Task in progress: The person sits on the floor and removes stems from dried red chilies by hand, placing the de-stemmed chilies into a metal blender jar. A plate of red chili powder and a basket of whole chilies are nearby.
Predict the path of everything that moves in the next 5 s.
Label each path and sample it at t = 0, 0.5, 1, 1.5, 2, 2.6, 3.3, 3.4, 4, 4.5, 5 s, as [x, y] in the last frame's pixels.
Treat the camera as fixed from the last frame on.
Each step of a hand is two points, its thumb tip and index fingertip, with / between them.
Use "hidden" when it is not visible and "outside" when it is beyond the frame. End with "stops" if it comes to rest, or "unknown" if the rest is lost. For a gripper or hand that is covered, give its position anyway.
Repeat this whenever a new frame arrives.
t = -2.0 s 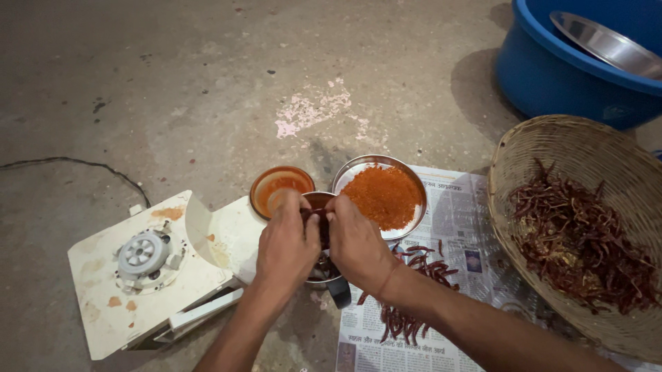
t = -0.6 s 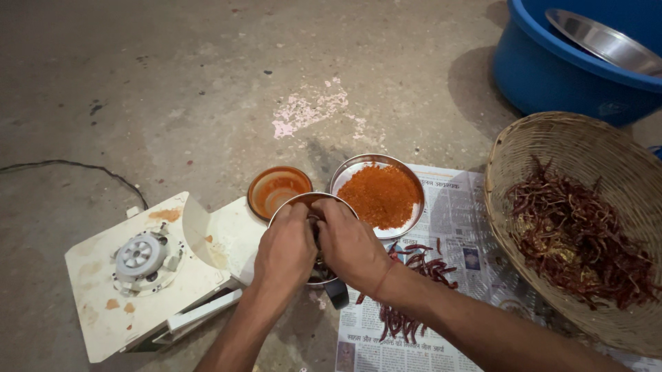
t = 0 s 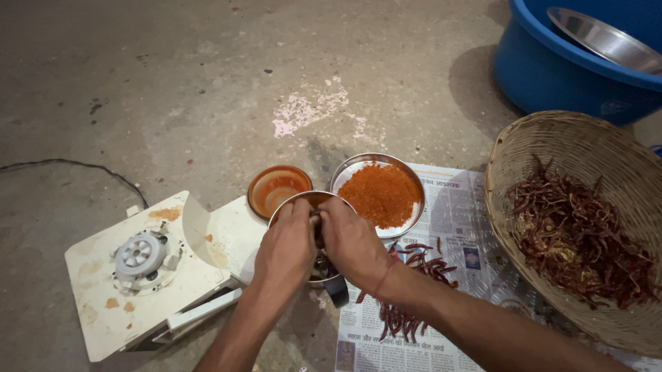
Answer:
small bunch of dried red chilies: [316, 218] [318, 220] [317, 218] [316, 221] [319, 223] [314, 224] [314, 232] stops
left hand: [311, 217]/[305, 215] [306, 220]/[314, 215] [308, 224]/[306, 212] [302, 207]/[303, 207] [310, 198]/[313, 216] [298, 184]/[328, 203] [297, 192]/[311, 202] [314, 212]/[313, 214] [301, 224]/[307, 223] [306, 235]/[313, 230] [304, 227]/[312, 214]
right hand: [324, 217]/[325, 208] [328, 220]/[325, 212] [324, 228]/[321, 208] [322, 227]/[321, 208] [327, 228]/[322, 209] [323, 232]/[321, 218] [313, 236]/[319, 234] [319, 233]/[322, 230] [321, 235]/[323, 236] [323, 241]/[325, 239] [321, 237]/[320, 227]

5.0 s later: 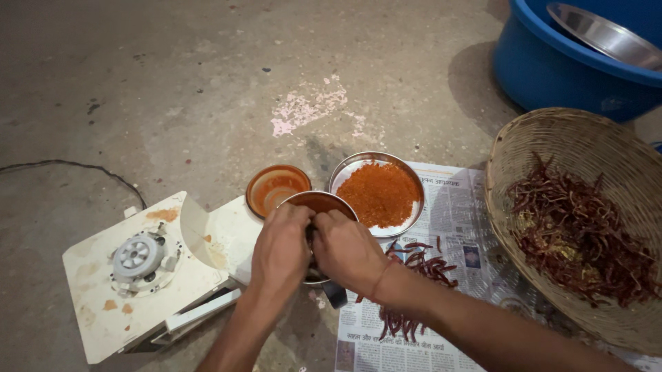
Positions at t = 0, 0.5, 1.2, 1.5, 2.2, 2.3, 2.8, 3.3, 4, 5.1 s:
handful of dried red chilies: hidden [402, 285] [397, 288] [385, 279] [323, 242] [289, 239] [293, 235] [303, 225] [290, 224] [301, 233]
left hand: [301, 227]/[309, 214] [308, 213]/[306, 203] [309, 206]/[312, 213] [320, 242]/[312, 254] [297, 208]/[317, 246] [298, 209]/[320, 247] [314, 204]/[324, 219] [310, 192]/[326, 223] [313, 191]/[311, 218] [318, 214]/[306, 231]
right hand: [318, 236]/[316, 226] [387, 248]/[378, 238] [402, 320]/[396, 312] [392, 275]/[386, 274] [331, 233]/[320, 227] [307, 242]/[295, 237] [300, 235]/[303, 236] [301, 200]/[301, 214] [318, 185]/[308, 206] [325, 226]/[327, 236]

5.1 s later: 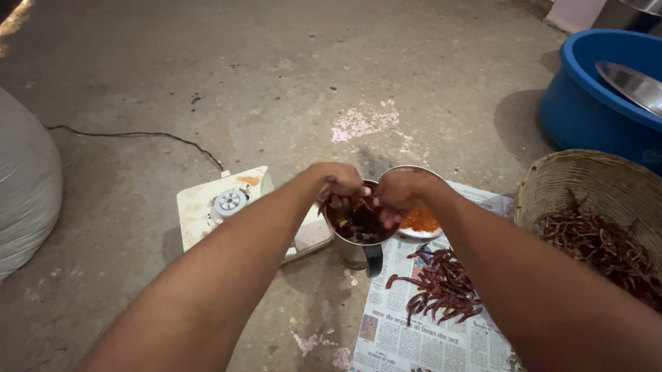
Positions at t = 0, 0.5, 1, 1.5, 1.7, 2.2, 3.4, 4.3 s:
handful of dried red chilies: [357, 199] [362, 206] [366, 198] [363, 200] [368, 190] stops
left hand: [370, 192]/[358, 203] [360, 203]/[361, 211] [354, 204]/[349, 210] [349, 204]/[344, 206] [356, 207]/[352, 209] [348, 202]/[350, 208] [367, 201]/[359, 207] [365, 201]/[361, 203]
right hand: [376, 200]/[375, 209] [378, 205]/[376, 214] [377, 205]/[373, 214] [377, 217]/[384, 220] [371, 206]/[371, 206] [376, 205]/[377, 206] [372, 208]/[376, 213] [377, 210]/[384, 209]

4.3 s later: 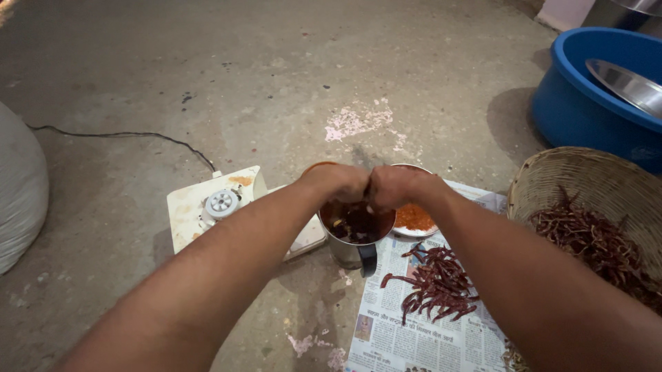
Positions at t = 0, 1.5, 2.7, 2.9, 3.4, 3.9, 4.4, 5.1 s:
handful of dried red chilies: [367, 191] [349, 197] [353, 203] [352, 203] [359, 207] [359, 201] [352, 200] [366, 198]
left hand: [362, 202]/[357, 204] [360, 194]/[358, 202] [368, 197]/[361, 207] [364, 203]/[362, 212] [362, 209]/[360, 214] [336, 206]/[345, 209] [359, 193]/[356, 202] [346, 209]/[346, 209]
right hand: [373, 211]/[381, 209] [364, 198]/[365, 202] [376, 195]/[374, 201] [374, 195]/[373, 200] [375, 205]/[373, 208] [372, 212]/[371, 212] [370, 205]/[367, 207] [379, 207]/[373, 212]

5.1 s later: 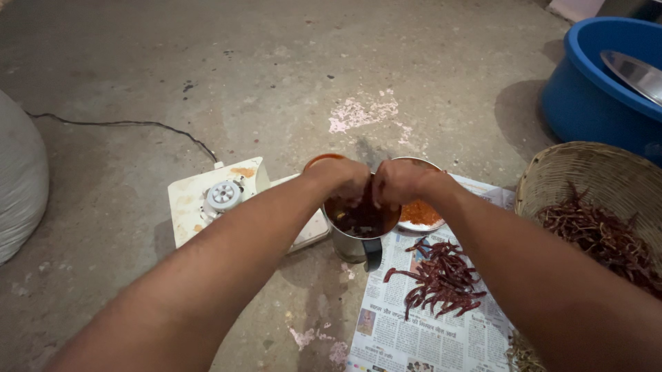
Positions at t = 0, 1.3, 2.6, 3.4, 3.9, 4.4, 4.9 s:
left hand: [351, 201]/[350, 201] [356, 188]/[359, 200] [360, 193]/[360, 199] [360, 197]/[360, 194] [365, 189]/[362, 198] [368, 179]/[368, 189] [364, 184]/[365, 192]
right hand: [384, 199]/[377, 205] [379, 199]/[376, 204] [374, 197]/[372, 199] [374, 198]/[372, 200] [373, 199]/[375, 203] [370, 193]/[370, 197] [379, 190]/[375, 194]

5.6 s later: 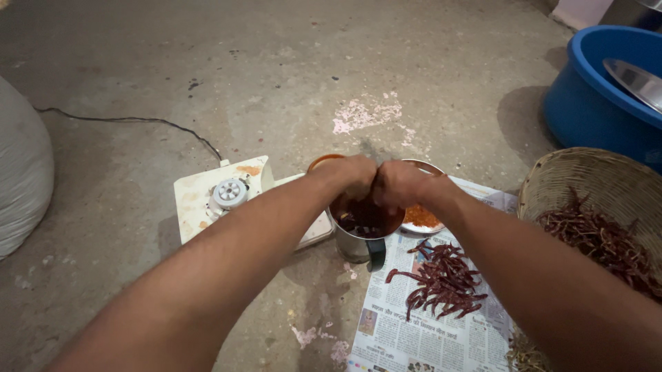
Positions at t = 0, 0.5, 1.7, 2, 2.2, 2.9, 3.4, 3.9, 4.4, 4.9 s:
left hand: [353, 199]/[356, 195] [365, 189]/[369, 203] [370, 202]/[362, 194] [358, 203]/[355, 199] [359, 203]/[353, 202] [381, 179]/[379, 197] [368, 190]/[365, 194] [370, 192]/[368, 194] [362, 203]/[359, 195] [379, 186]/[377, 192]
right hand: [383, 199]/[380, 201] [379, 199]/[377, 198] [384, 196]/[380, 202] [383, 203]/[381, 207] [379, 206]/[380, 204] [370, 195]/[373, 194] [381, 194]/[378, 196] [384, 196]/[382, 198] [384, 200]/[380, 201] [377, 194]/[373, 198]

